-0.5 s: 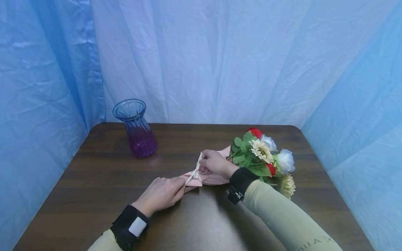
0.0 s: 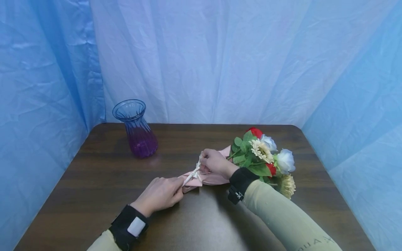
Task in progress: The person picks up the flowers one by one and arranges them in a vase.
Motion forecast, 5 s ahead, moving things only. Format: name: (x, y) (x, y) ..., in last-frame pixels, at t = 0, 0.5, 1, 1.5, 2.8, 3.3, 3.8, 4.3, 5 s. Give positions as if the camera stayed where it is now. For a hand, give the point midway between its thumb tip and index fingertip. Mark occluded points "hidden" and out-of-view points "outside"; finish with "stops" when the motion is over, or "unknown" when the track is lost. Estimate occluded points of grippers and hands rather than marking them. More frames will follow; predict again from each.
left hand: (179, 189) (179, 190) (173, 192) (172, 193) (169, 194) (165, 194) (161, 193) (159, 193) (154, 193)
right hand: (199, 160) (199, 160) (199, 159) (199, 157) (203, 156) (205, 154) (206, 153) (207, 151) (208, 149)

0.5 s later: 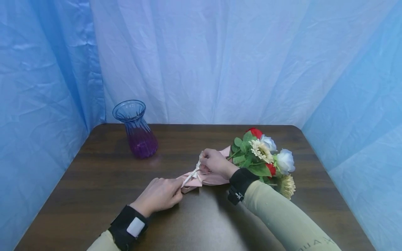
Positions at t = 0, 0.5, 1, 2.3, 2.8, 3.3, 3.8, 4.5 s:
left hand: (179, 190) (173, 192) (172, 193) (169, 194) (165, 194) (161, 193) (159, 193) (154, 193)
right hand: (199, 160) (199, 159) (198, 158) (203, 156) (204, 155) (206, 153) (207, 151) (207, 149)

